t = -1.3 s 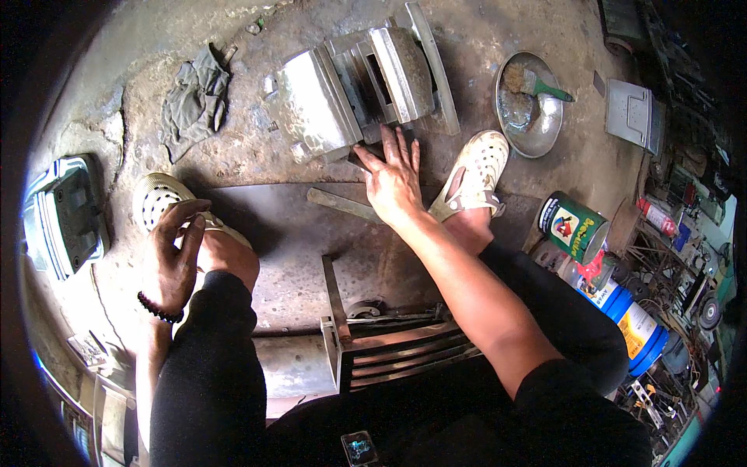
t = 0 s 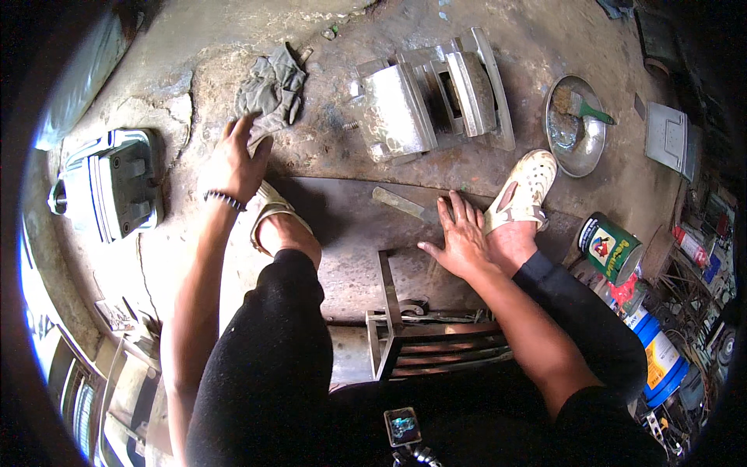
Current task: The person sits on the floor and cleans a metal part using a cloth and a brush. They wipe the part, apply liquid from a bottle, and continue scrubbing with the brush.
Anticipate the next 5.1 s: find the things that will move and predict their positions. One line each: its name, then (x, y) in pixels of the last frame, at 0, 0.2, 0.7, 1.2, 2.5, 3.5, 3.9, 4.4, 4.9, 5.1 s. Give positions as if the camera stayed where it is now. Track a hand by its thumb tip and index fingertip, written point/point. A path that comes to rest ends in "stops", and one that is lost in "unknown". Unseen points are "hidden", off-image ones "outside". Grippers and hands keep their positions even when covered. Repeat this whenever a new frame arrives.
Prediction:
gray cloth rag: (271, 90) (278, 86) (364, 216) (430, 170) (424, 177) (424, 167) (442, 188) (420, 168) (409, 168) (419, 174)
left hand: (264, 142)/(254, 114) (274, 118)/(254, 79) (339, 218)/(339, 196) (330, 193)/(328, 168) (311, 196)/(312, 174) (307, 200)/(308, 181) stops
right hand: (427, 240)/(444, 198) (420, 228)/(436, 189) (382, 212)/(377, 199) (418, 177)/(430, 152) (438, 193)/(425, 162) (434, 179)/(431, 142) (443, 201)/(449, 168) (418, 183)/(434, 146) (411, 181)/(420, 142) (427, 188)/(419, 152)

